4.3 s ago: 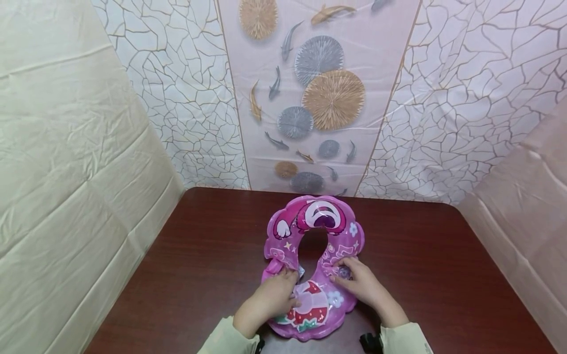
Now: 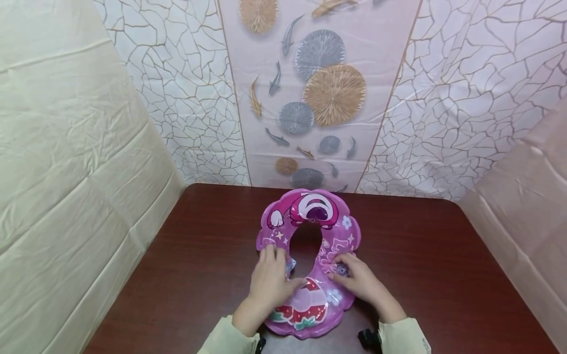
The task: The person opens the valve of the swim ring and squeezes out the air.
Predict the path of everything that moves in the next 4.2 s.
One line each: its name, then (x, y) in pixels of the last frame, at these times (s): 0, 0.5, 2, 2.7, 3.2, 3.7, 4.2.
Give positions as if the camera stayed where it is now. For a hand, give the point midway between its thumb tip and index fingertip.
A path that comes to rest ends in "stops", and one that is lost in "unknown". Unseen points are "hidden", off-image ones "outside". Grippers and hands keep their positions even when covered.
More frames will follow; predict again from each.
left hand: (301, 266) (312, 271) stops

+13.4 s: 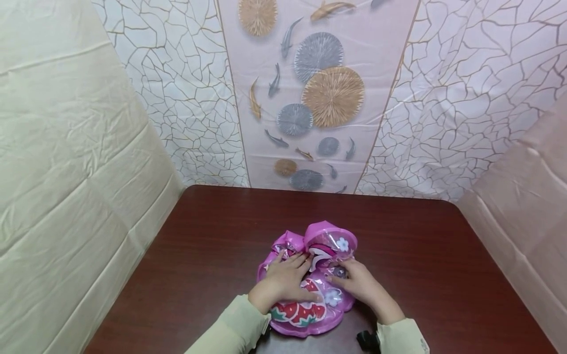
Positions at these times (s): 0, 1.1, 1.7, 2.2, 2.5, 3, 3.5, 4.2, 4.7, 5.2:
right hand: (332, 267) (343, 262) (340, 265) stops

